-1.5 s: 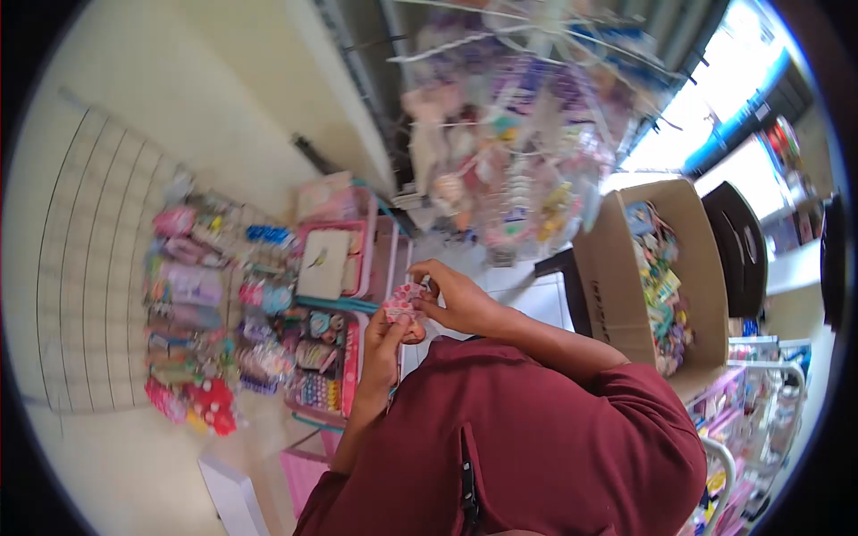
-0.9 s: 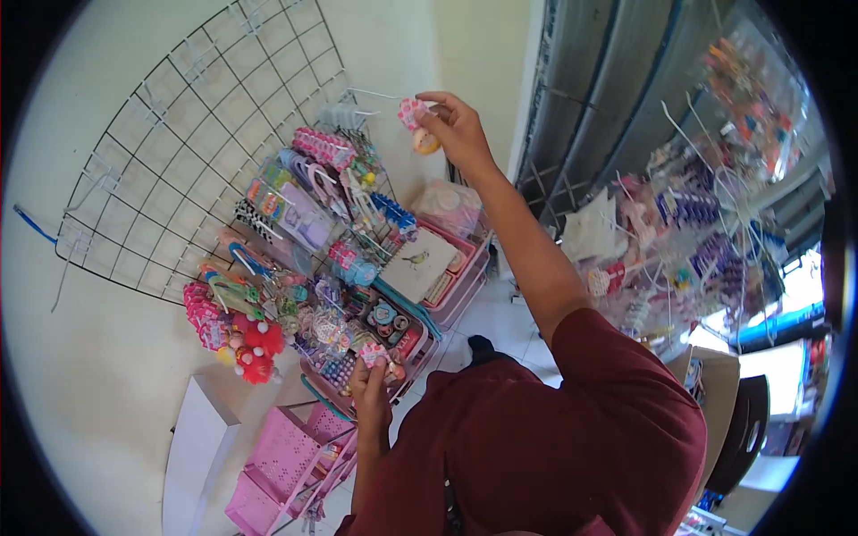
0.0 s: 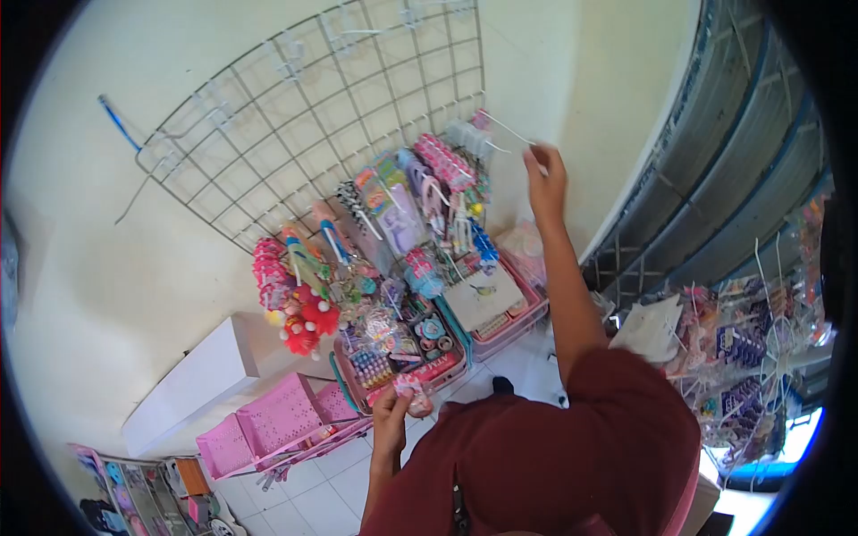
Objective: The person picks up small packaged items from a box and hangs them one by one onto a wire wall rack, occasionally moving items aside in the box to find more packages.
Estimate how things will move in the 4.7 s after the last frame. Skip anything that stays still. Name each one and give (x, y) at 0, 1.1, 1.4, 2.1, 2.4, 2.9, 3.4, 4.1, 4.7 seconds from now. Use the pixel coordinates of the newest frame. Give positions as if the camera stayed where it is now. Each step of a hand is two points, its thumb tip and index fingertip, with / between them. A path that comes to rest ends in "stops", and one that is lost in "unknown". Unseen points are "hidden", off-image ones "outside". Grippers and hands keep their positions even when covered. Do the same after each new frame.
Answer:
pink doll packet with pink header: (413, 394) (175, 228) (187, 189) hidden hidden hidden hidden hidden hidden
left hand: (406, 391)/(411, 385) (120, 243)/(142, 248) (145, 193)/(160, 200) (547, 477)/(556, 464) outside outside outside outside (654, 527)/(655, 524)
right hand: (527, 153)/(533, 146) (139, 239)/(167, 250) (161, 240)/(170, 211) (551, 506)/(553, 496) outside outside outside outside outside

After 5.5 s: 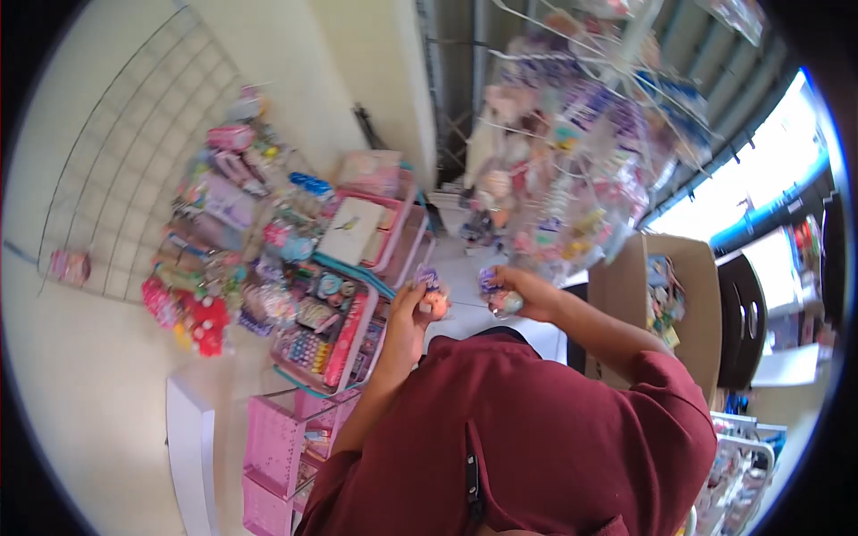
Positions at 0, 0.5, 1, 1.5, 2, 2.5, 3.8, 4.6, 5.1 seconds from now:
pink doll packet with purple header: (432, 296) (329, 340) (319, 316) (315, 315) (177, 308) (74, 301) hidden hidden hidden
small pastel toy packet with purple header: (499, 295) (298, 92) (292, 94) (251, 96) stops
left hand: (421, 286)/(430, 288) (308, 337)/(312, 332) (305, 312)/(309, 316) (296, 310)/(305, 310) (149, 312)/(152, 315) (45, 319)/(54, 314) (459, 320)/(450, 303) (639, 321)/(658, 309) (686, 320)/(686, 303)
right hand: (491, 276)/(485, 280) (291, 80)/(290, 78) (287, 85)/(285, 79) (268, 88)/(269, 70) (152, 294)/(142, 282) (51, 298)/(46, 293) (483, 348)/(480, 331) (671, 377)/(673, 369) (695, 329)/(685, 327)

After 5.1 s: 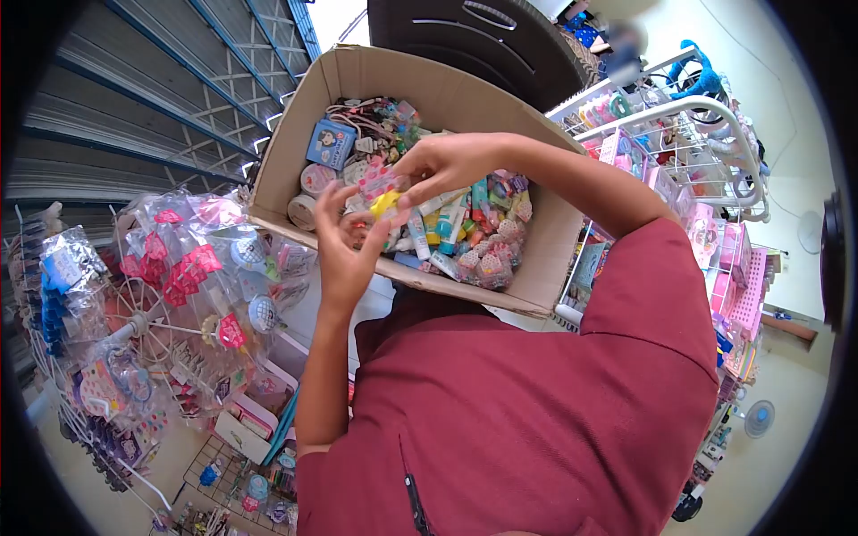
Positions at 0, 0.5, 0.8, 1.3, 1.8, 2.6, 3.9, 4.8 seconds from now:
yellow and pink doll packet with pink header: (385, 197) (387, 205) (392, 243) (301, 429) (289, 529) (296, 527) outside outside
small yellow toy packet with purple header: hidden hidden (460, 161) (264, 446) (262, 524) (157, 515) stops
left hand: (386, 221)/(363, 196) (389, 222)/(379, 214) (385, 256)/(379, 241) (305, 440)/(291, 434) (297, 533)/(293, 534) (304, 529)/(306, 531) unknown
right hand: (409, 208)/(404, 201) (514, 162)/(509, 157) (477, 175)/(472, 165) (264, 449)/(240, 428) (254, 520)/(256, 518) (150, 516)/(150, 512) unknown

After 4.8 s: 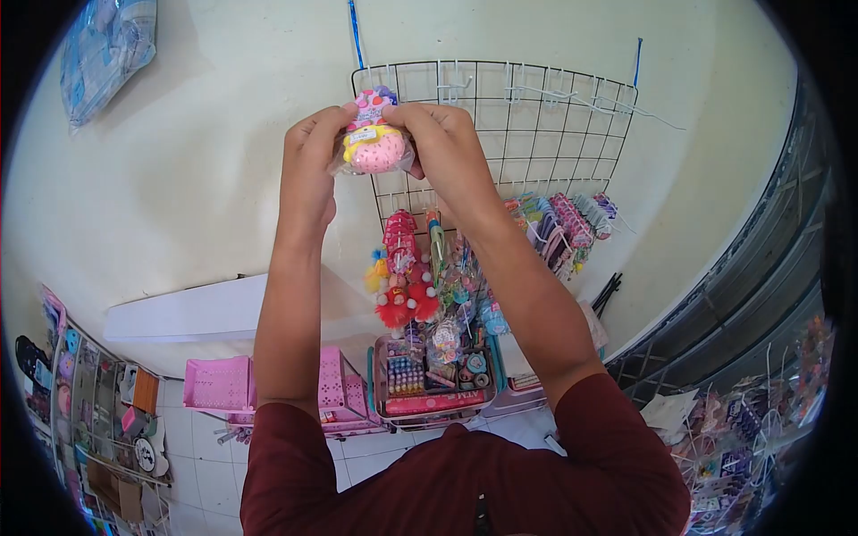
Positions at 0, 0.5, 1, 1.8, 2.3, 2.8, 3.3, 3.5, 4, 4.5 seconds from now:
yellow and pink doll packet with pink header: (373, 138) (386, 126) (380, 141) (380, 117) stops
left hand: (346, 104)/(358, 125) (343, 103)/(366, 119) (361, 113)/(360, 127) (439, 353)/(430, 345) outside outside outside outside outside outside
right hand: (395, 108)/(382, 137) (404, 103)/(392, 133) (394, 120)/(391, 145) (471, 400)/(471, 397) outside unknown

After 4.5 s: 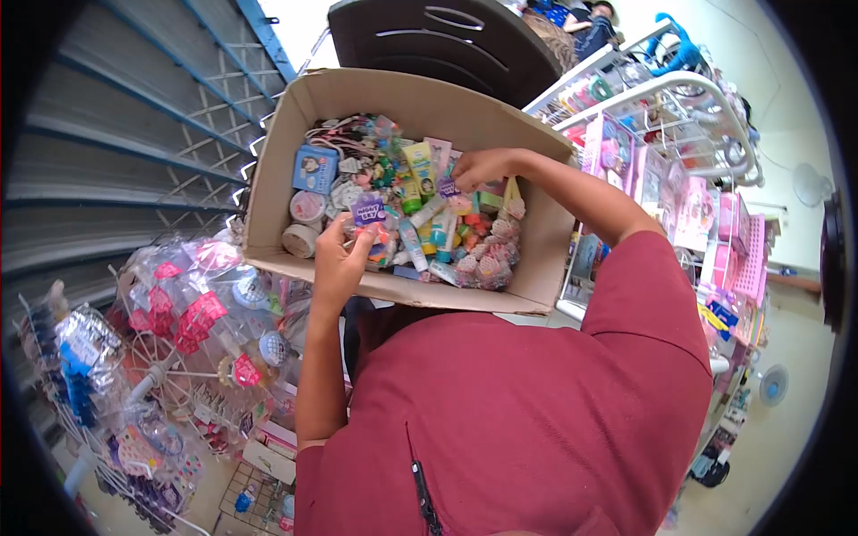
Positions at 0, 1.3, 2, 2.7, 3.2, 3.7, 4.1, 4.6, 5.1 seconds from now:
orange toy packet with purple header: (371, 225) outside outside outside outside stops
yellow doll packet with purple header: (456, 197) outside outside stops
left hand: (372, 229)/(369, 226) outside outside outside outside outside outside (360, 494)/(352, 485) (380, 390)/(368, 370)
right hand: (462, 195)/(470, 196) outside outside outside outside outside outside (389, 453)/(381, 445) (309, 161)/(307, 154)

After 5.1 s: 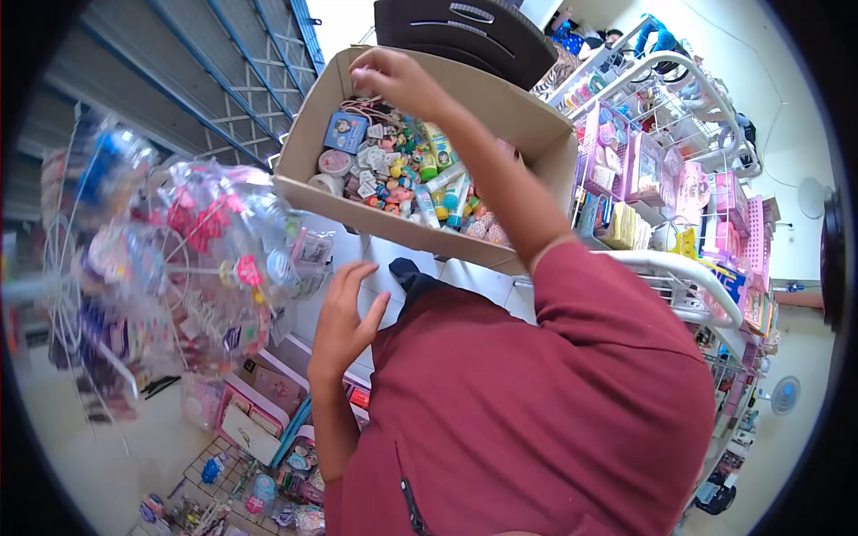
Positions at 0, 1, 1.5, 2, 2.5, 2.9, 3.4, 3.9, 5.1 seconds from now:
clear accessory packet with polka-dot header: hidden (463, 142) (411, 161) (383, 150) (335, 306) (335, 511) outside (343, 535) (362, 530)
clear accessory packet with polka-dot header: hidden hidden hidden (457, 140) (292, 303) (277, 511) hidden hidden hidden
left hand: (383, 295)/(374, 268) (396, 183)/(387, 162) (414, 170)/(409, 174) (382, 154)/(392, 154) (338, 322)/(343, 308) (344, 513)/(338, 504) outside (348, 534)/(341, 529) (366, 530)/(360, 522)
right hand: (356, 77)/(354, 76) (469, 148)/(461, 146) (511, 188)/(512, 185) (457, 128)/(451, 131) (304, 303)/(291, 295) (273, 510)/(275, 508) unknown

